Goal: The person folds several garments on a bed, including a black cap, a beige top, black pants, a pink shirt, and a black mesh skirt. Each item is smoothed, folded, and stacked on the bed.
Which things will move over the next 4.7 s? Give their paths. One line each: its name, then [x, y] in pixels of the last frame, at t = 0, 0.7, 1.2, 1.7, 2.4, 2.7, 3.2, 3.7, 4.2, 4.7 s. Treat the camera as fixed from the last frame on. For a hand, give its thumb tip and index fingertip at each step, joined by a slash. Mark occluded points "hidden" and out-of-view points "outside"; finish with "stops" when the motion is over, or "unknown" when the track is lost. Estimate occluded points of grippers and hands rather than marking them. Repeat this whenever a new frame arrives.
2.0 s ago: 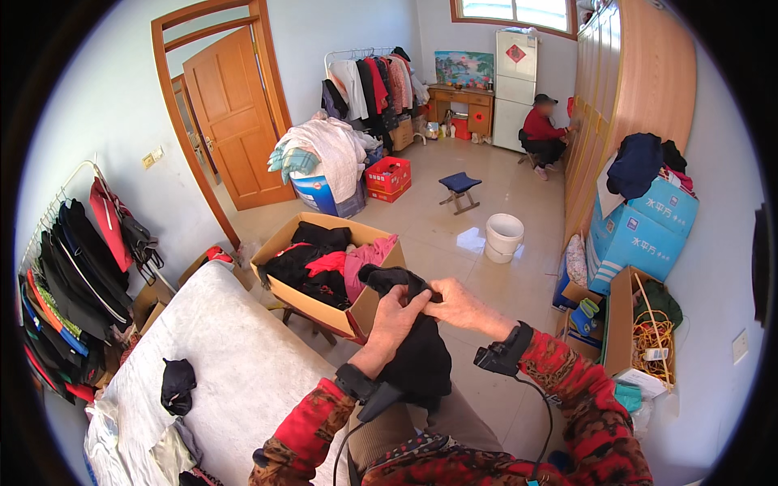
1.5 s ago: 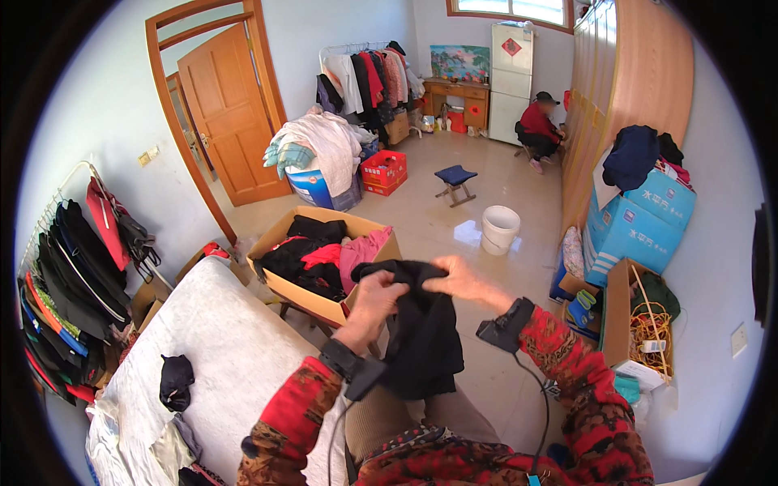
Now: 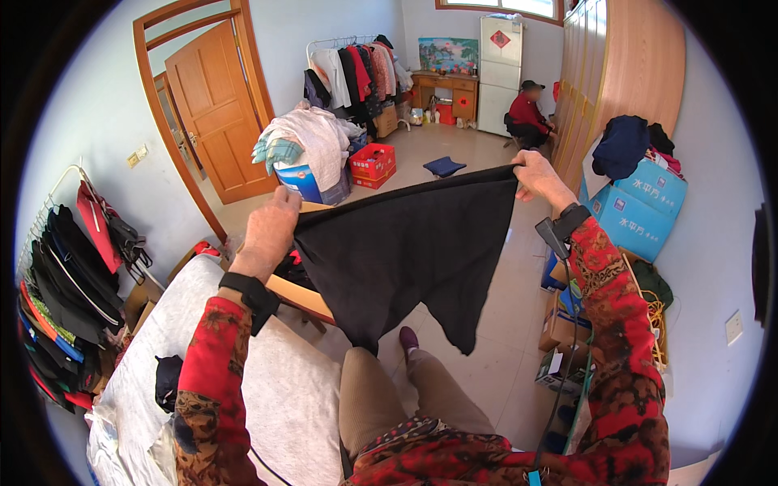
black pants: [407, 249] [430, 252] [417, 252] [408, 342] [402, 310] [402, 312] [364, 277] [251, 291] [263, 406] [287, 436]
left hand: [284, 220]/[292, 203] [321, 217]/[330, 201] [299, 210]/[304, 193] [312, 235]/[331, 222] [383, 234]/[383, 239] [396, 282]/[352, 236] [320, 223]/[297, 210] [158, 215]/[168, 226] [139, 397]/[145, 400] [180, 457]/[188, 459]
right hand: [518, 169]/[511, 166] [538, 186]/[523, 182] [536, 196]/[524, 193] [508, 249]/[486, 260] [392, 246]/[390, 235] [375, 227]/[381, 226] [333, 171]/[336, 172] [355, 318]/[352, 283] [344, 390]/[340, 387] [363, 408]/[353, 395]

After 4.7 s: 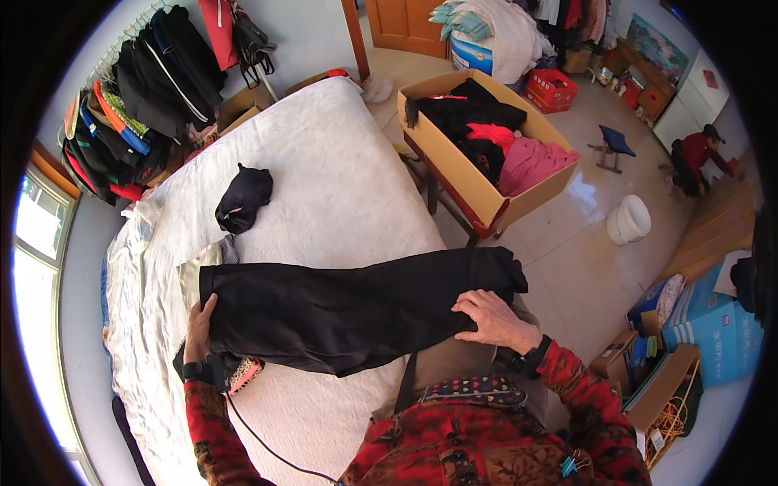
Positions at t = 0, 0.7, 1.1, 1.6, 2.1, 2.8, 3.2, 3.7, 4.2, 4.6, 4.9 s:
black pants: [350, 311] [304, 281] [338, 309] [344, 304] [354, 286] [368, 281] [367, 285] [367, 288] [361, 297] stops
left hand: [214, 293]/[221, 296] [191, 360]/[196, 350] [285, 435]/[287, 426] [256, 437]/[261, 448] [342, 372]/[317, 347] [334, 203]/[335, 205] [356, 182]/[350, 186] [353, 176]/[345, 179] [384, 311]/[384, 284] [373, 289]/[371, 263] [333, 263]/[325, 240]
right hand: [459, 334]/[459, 314] [452, 175]/[438, 160] [434, 238]/[436, 231] [407, 210]/[407, 210] [398, 177]/[398, 178] [401, 183]/[401, 190] [399, 198]/[401, 200] [398, 184]/[402, 189] [351, 268]/[338, 254] [359, 194]/[352, 177] [356, 208]/[348, 185]

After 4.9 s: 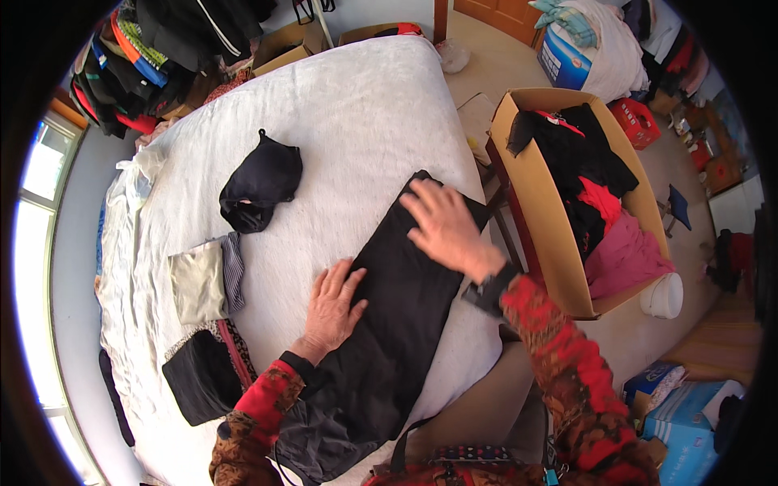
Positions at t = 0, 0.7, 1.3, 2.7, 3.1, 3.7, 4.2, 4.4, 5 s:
black pants: [379, 322] [379, 322] [380, 325] [376, 319] [379, 318] [374, 299] [368, 357] [336, 410] [336, 390]
left hand: [365, 302]/[361, 270] [354, 375]/[353, 347] [333, 382]/[328, 359] [396, 384]/[396, 354] [373, 355]/[368, 326] [428, 303]/[427, 288] [312, 287]/[343, 303] [260, 345]/[307, 353] [283, 431]/[283, 421]
right hand: [410, 239]/[408, 206] [400, 397]/[398, 392] [422, 368]/[435, 373] [411, 380]/[420, 385] [449, 314]/[447, 318] [469, 228]/[461, 226] [444, 272]/[431, 255] [336, 412]/[324, 398] [405, 358]/[416, 343]

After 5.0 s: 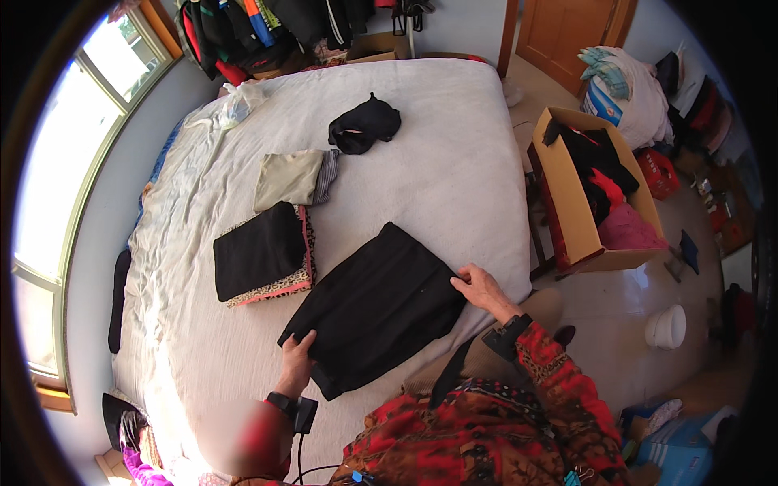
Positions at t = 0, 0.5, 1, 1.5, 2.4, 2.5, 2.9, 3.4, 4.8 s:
black pants: [374, 310] [371, 312] [416, 241] [431, 231] [431, 231] [431, 231] [420, 233] [421, 220] [378, 239]
left hand: [313, 333]/[314, 326] [304, 346]/[308, 350] [331, 238]/[322, 224] [436, 291]/[444, 268] [447, 286]/[449, 270] [456, 258]/[456, 242] [438, 196]/[431, 186] [414, 273]/[419, 262] [344, 286]/[337, 283]
right hand: [450, 277]/[459, 271] [437, 279]/[447, 287] [508, 241]/[508, 248] [502, 271]/[505, 262] [517, 257]/[523, 264] [500, 263]/[503, 273] [493, 262]/[497, 271] [468, 244]/[470, 236] [417, 261]/[418, 235]

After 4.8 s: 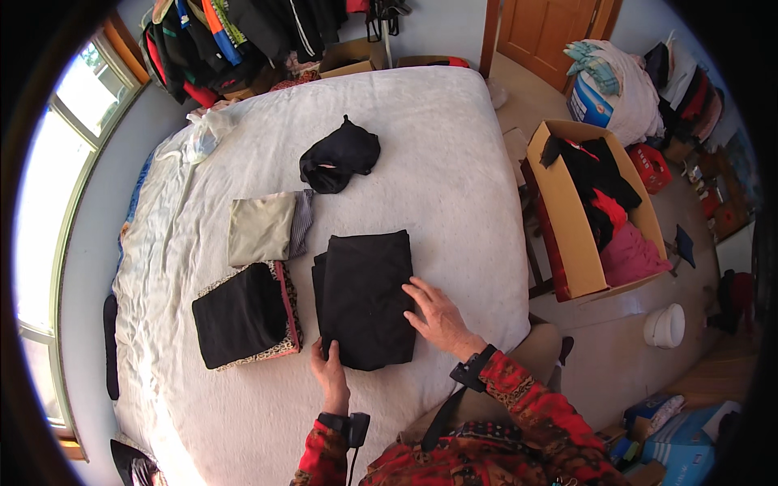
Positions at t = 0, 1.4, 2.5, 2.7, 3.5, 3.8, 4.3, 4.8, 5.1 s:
black pants: [365, 299] [418, 270] [468, 270] [468, 270] [452, 276] [344, 200] [266, 221] [267, 220] [261, 214]
left hand: [334, 340]/[326, 335] [395, 341]/[404, 331] [405, 296]/[396, 270] [404, 298]/[396, 271] [416, 285]/[414, 283] [297, 208]/[297, 204] [242, 223]/[224, 216] [259, 217]/[236, 204] [371, 210]/[368, 195]
right hand: [409, 314]/[407, 286] [461, 268]/[457, 263] [515, 238]/[524, 226] [433, 289]/[432, 272] [499, 261]/[496, 263] [414, 217]/[408, 209] [410, 264]/[410, 263] [543, 296]/[541, 293] [591, 295]/[606, 283]

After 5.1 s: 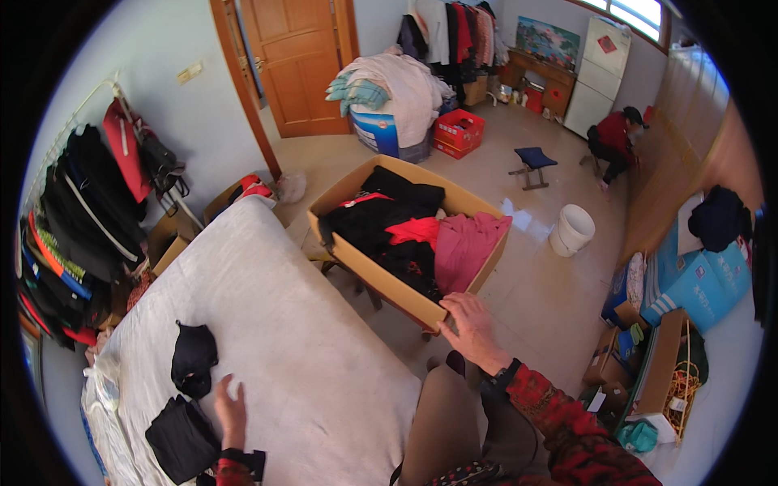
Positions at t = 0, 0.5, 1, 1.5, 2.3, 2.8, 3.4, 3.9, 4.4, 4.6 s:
pink shirt: [466, 247] [466, 247] [473, 241] [364, 223] [357, 407] [360, 414] [360, 427] [398, 423] [512, 418] [567, 370]
left hand: [239, 386]/[229, 377] [431, 269]/[425, 256] [464, 271]/[464, 250] [317, 214]/[323, 216] [294, 432]/[294, 423] [341, 433]/[316, 425] [416, 429]/[408, 417] [386, 388]/[369, 370] [466, 398]/[474, 371] [417, 360]/[421, 347]
right hand: [444, 322]/[447, 304] [432, 332]/[432, 312] [427, 338]/[427, 317] [433, 333]/[432, 308] [407, 365]/[396, 363] [408, 366]/[422, 357] [405, 386]/[398, 382] [431, 395]/[424, 385] [567, 393]/[544, 373] [670, 274]/[652, 241]

